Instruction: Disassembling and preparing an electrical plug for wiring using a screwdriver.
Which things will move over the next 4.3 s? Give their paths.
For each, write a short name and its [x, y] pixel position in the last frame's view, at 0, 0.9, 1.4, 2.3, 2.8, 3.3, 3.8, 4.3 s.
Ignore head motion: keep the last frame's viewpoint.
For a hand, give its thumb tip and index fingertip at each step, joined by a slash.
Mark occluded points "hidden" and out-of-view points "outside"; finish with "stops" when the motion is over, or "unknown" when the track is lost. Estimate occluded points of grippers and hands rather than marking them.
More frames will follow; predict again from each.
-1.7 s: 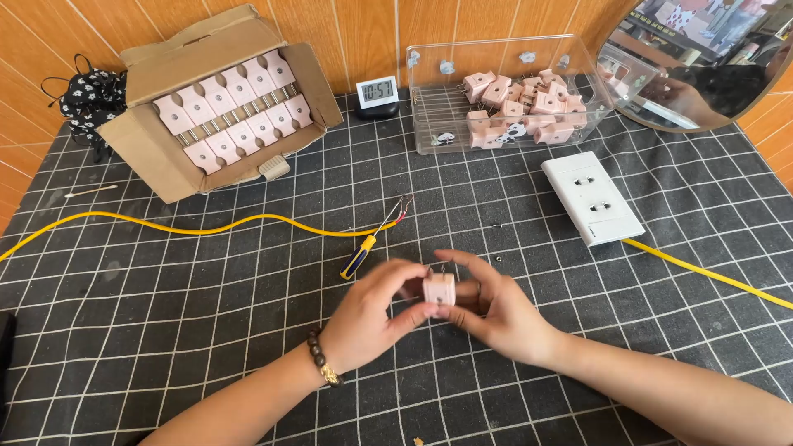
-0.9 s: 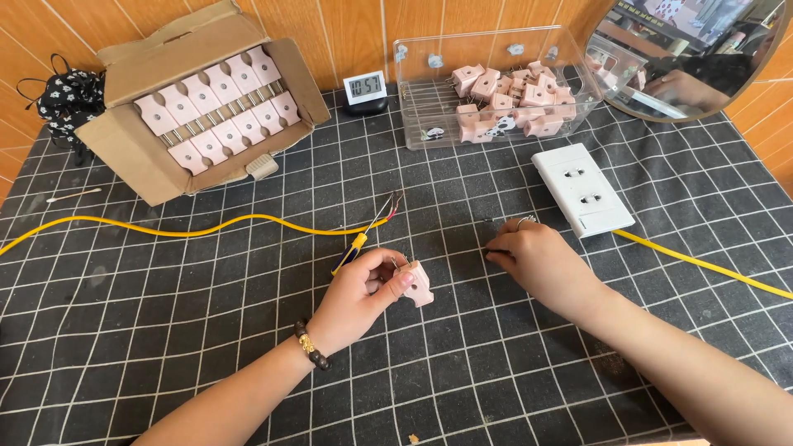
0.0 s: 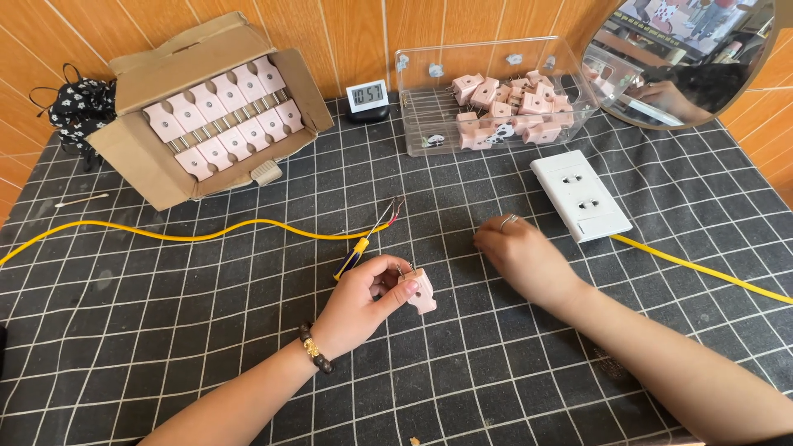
pink electrical plug: [420, 291] [422, 293] [419, 286] [427, 287] [414, 282] [413, 283] [418, 289] [435, 307]
left hand: [416, 285]/[414, 275] [418, 286]/[414, 278] [423, 291]/[419, 281] [431, 302]/[424, 279] [414, 291]/[410, 269] [412, 291]/[408, 270] [417, 299]/[414, 277] [433, 314]/[433, 291]
right hand: [484, 245]/[478, 241] [467, 260]/[457, 255] [431, 303]/[429, 295] [428, 300]/[425, 272] [446, 289]/[432, 261] [486, 253]/[481, 248] [468, 253]/[473, 250] [438, 304]/[431, 304]

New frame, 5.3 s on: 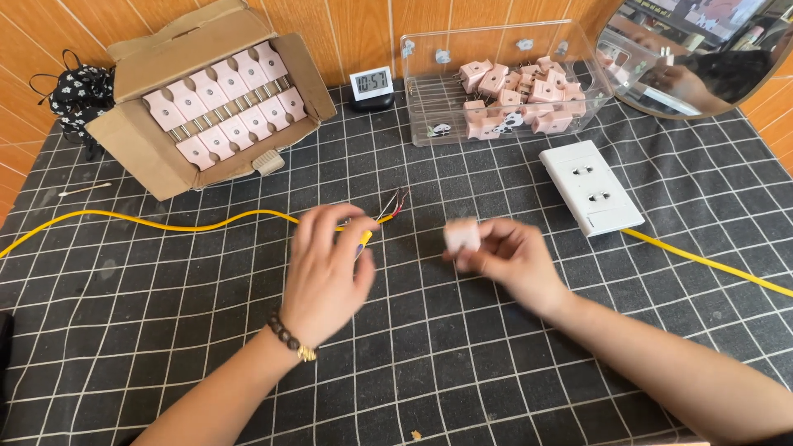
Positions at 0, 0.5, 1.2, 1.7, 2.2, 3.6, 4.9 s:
pink electrical plug: [462, 237] [479, 209] [473, 212] [469, 216] [465, 220] [461, 226] [464, 229]
yellow and blue screwdriver: [367, 235] [367, 226] [383, 253] [396, 258] [397, 258] [404, 264] [407, 275]
left hand: [360, 250]/[376, 225] [361, 236]/[367, 221] [377, 261]/[364, 261] [394, 267]/[382, 270] [395, 265]/[383, 270] [384, 283]/[408, 267] [415, 295]/[398, 273]
right hand: [458, 256]/[458, 243] [470, 223]/[473, 212] [466, 228]/[469, 216] [462, 233]/[465, 221] [458, 240]/[463, 226] [460, 244]/[467, 232] [461, 250]/[472, 237]

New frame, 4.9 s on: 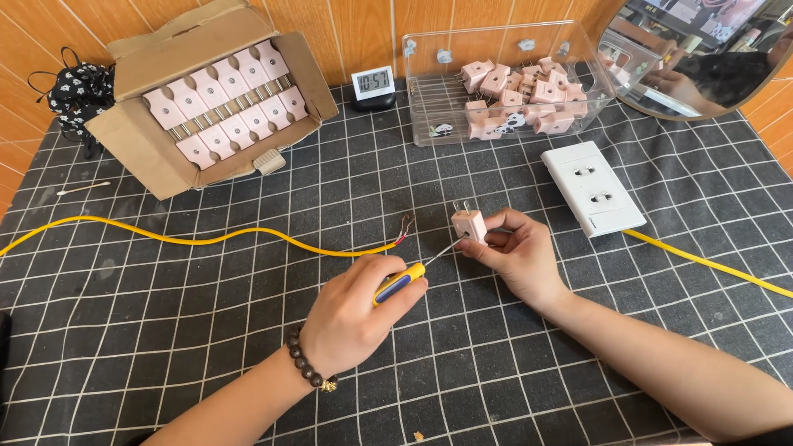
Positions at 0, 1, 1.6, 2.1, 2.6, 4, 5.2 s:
yellow and blue screwdriver: [413, 273] [413, 267] [411, 264] [414, 267] [402, 264] [412, 274] [402, 285]
left hand: [420, 292]/[404, 270] [418, 285]/[412, 267] [410, 279]/[416, 266] [413, 287]/[419, 267] [403, 273]/[395, 262] [409, 284]/[416, 278] [420, 294]/[427, 273]

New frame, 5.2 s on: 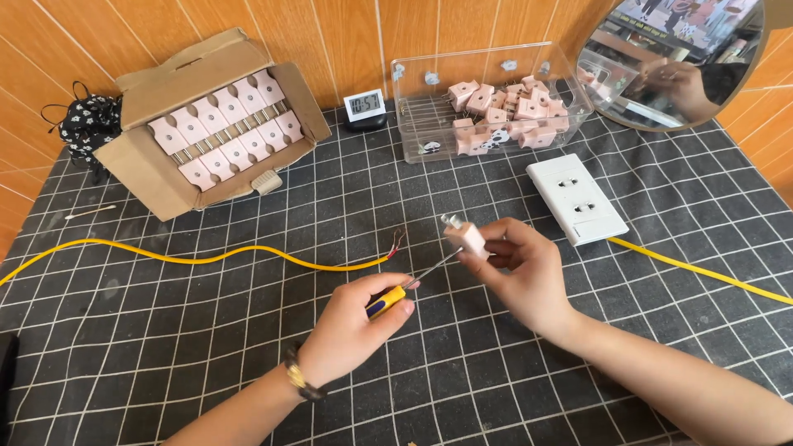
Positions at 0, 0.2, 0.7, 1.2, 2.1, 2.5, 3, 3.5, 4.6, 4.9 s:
pink electrical plug: [467, 239] [477, 224] [471, 233] [474, 244] [438, 284] [378, 243] [279, 122] [288, 127] stops
pink electrical plug: hidden hidden hidden hidden hidden hidden hidden hidden [471, 92] [478, 107]
left hand: [411, 304]/[417, 284] [409, 305]/[422, 269] [405, 296]/[433, 300] [407, 301]/[432, 301] [415, 299]/[415, 254] [360, 255]/[366, 241] [278, 126]/[265, 118] [289, 146]/[279, 133] [449, 106]/[450, 120] [457, 134]/[467, 113]
right hand: [461, 258]/[471, 243] [470, 243]/[473, 226] [463, 257]/[475, 244] [467, 264]/[481, 246] [436, 296]/[442, 276] [433, 300]/[432, 272] [433, 302]/[431, 286] [432, 301]/[431, 292] [441, 304]/[435, 301] [461, 257]/[445, 255]

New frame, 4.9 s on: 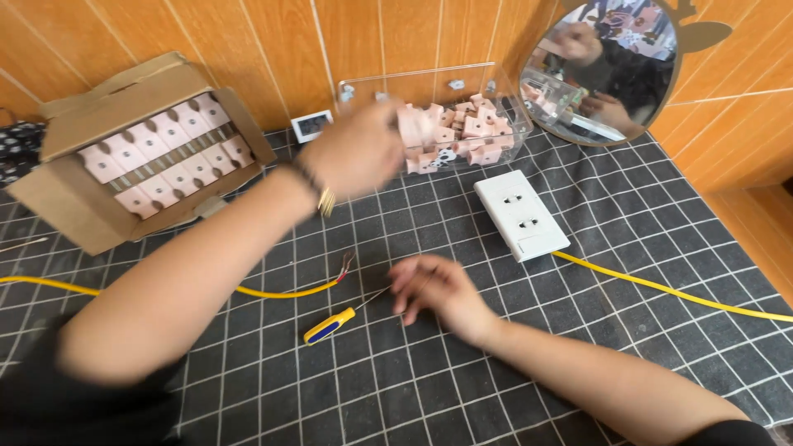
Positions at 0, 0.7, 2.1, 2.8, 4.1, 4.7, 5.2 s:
pink electrical plug: [415, 126] [393, 297] [408, 263] [407, 263] [404, 266] [403, 267] [405, 280]
yellow and blue screwdriver: [343, 317] [343, 317] [331, 287] [331, 292] [327, 297] [340, 310] [334, 337]
left hand: [395, 153]/[406, 132] [308, 318]/[314, 309] [325, 300]/[334, 282] [320, 298]/[329, 291] [315, 303]/[329, 299] [340, 320]/[363, 312] [336, 321]/[352, 351]
right hand: [406, 276]/[392, 274] [402, 278]/[389, 298] [422, 257]/[393, 248] [419, 259]/[392, 252] [415, 266]/[392, 257] [407, 275]/[394, 251] [407, 302]/[405, 259]

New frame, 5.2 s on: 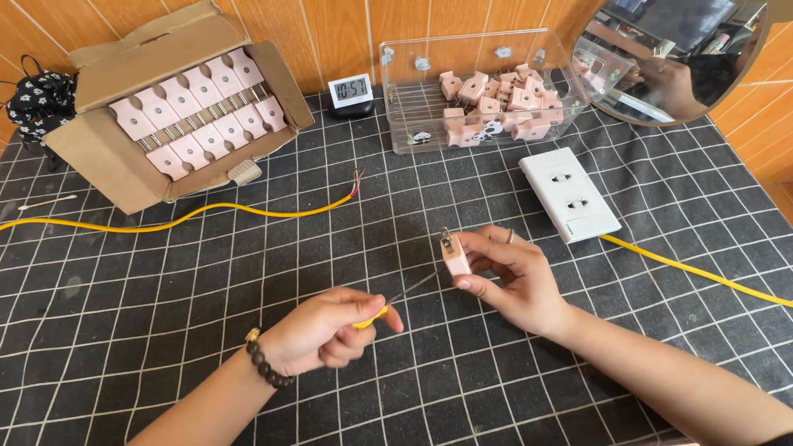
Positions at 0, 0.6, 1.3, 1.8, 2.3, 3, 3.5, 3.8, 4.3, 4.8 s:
pink electrical plug: [455, 258] [459, 244] [452, 250] [456, 236] [461, 236] [459, 244] [456, 243] [456, 238] [451, 245] [451, 245]
yellow and blue screwdriver: [375, 313] [371, 268] [367, 275] [376, 277] [382, 284] [378, 285] [369, 270] [371, 266] [365, 266] [367, 274]
left hand: [381, 297]/[398, 328] [352, 269]/[369, 256] [359, 268]/[372, 259] [377, 291]/[387, 261] [378, 293]/[385, 271] [377, 297]/[381, 274] [353, 264]/[373, 257] [363, 274]/[374, 243] [360, 265]/[368, 249] [351, 260]/[368, 265]
right hand: [456, 281]/[454, 236] [455, 256]/[451, 226] [452, 260]/[446, 233] [466, 242]/[447, 223] [477, 233]/[443, 225] [466, 257]/[449, 224] [455, 260]/[451, 222] [454, 253]/[452, 221] [450, 259]/[445, 230] [450, 255]/[445, 229]

